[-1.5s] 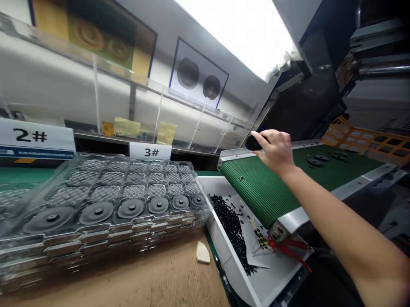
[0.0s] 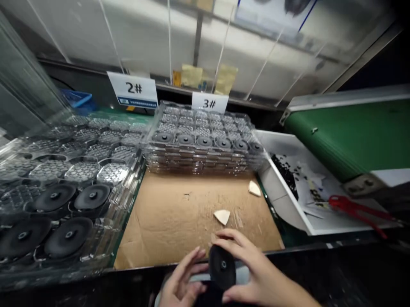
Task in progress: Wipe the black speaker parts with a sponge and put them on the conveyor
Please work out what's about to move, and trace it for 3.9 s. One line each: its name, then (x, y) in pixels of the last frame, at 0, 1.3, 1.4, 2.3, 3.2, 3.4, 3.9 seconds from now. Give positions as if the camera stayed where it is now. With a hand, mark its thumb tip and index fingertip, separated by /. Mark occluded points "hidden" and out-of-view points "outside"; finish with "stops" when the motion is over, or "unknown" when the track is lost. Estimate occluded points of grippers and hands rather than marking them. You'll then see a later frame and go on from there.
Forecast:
black oval speaker part: (222, 266) (204, 201) (205, 203) (227, 249) hidden hidden (246, 252)
white wedge sponge: (222, 217) (222, 202) (223, 197) (250, 265) (268, 267) (266, 240) (255, 223)
right hand: outside/(210, 245) (223, 210)/(219, 204) (225, 207)/(221, 201) (240, 258)/(226, 249) (259, 263)/(242, 266) (257, 246)/(238, 250) (253, 231)/(238, 231)

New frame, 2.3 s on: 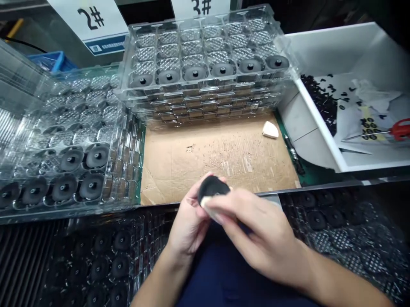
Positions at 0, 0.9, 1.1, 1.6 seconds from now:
black oval speaker part: (213, 191) hidden hidden (232, 193)
white wedge sponge: (212, 209) (232, 212) (238, 180) (223, 159)
right hand: (219, 199)/(204, 192) (239, 204)/(219, 207) (240, 187)/(217, 192) (238, 171)/(216, 173)

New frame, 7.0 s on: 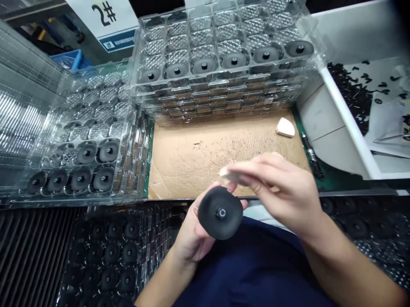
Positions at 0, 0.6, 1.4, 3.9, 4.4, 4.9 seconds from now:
black oval speaker part: (220, 212) (217, 196) (217, 192) (214, 204) (217, 195) (214, 195)
white wedge sponge: (229, 175) (207, 203) (250, 173) (215, 179) (237, 174) (218, 210)
left hand: (211, 226)/(221, 183) (215, 215)/(218, 179) (210, 201)/(214, 173) (208, 212)/(211, 185) (208, 204)/(212, 176) (214, 203)/(217, 175)
right hand: (242, 186)/(223, 184) (248, 204)/(221, 202) (245, 178)/(237, 167) (233, 184)/(212, 185) (241, 181)/(229, 166) (227, 207)/(209, 203)

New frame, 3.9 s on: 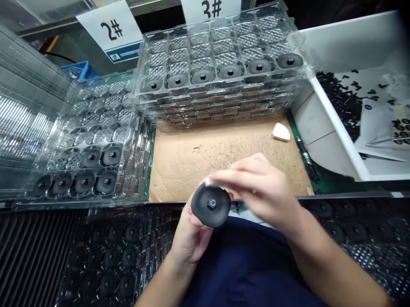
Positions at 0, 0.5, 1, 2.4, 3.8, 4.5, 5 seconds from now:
black oval speaker part: (211, 205) (214, 196) (211, 196) hidden (226, 206) (216, 196) (179, 146)
white wedge sponge: (211, 181) (231, 176) (214, 210) (203, 189) (227, 182) stops
left hand: (205, 212)/(209, 187) (205, 203)/(209, 178) (210, 202)/(214, 178) unknown
right hand: (228, 185)/(209, 186) (235, 182)/(224, 169) (222, 207)/(206, 202) (225, 195)/(202, 195) (239, 191)/(230, 183) (233, 185)/(227, 196) (219, 131)/(217, 131)

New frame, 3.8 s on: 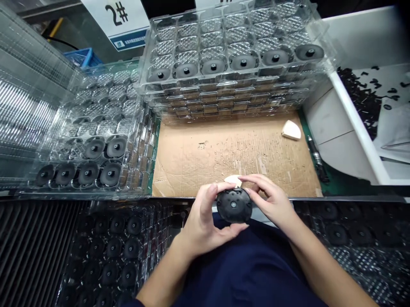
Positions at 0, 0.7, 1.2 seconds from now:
black oval speaker part: (234, 205) (224, 194) (187, 140)
left hand: (239, 226)/(217, 188) (212, 194)/(219, 198) (181, 131)/(180, 137)
right hand: (246, 189)/(237, 180) (244, 183)/(235, 194) (226, 126)/(223, 126)

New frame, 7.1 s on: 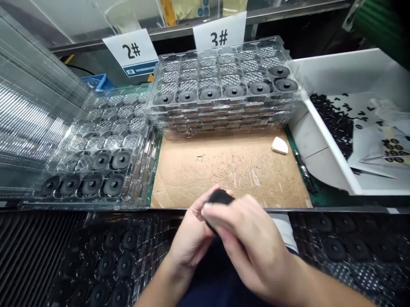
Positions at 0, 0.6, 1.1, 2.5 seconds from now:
black oval speaker part: (218, 203) (225, 212) (230, 220) (221, 204)
white wedge sponge: (208, 212) (225, 197) (224, 189) (247, 193)
right hand: (225, 221)/(208, 209) (244, 218)/(224, 209) (238, 191)/(221, 186) (245, 193)/(238, 184)

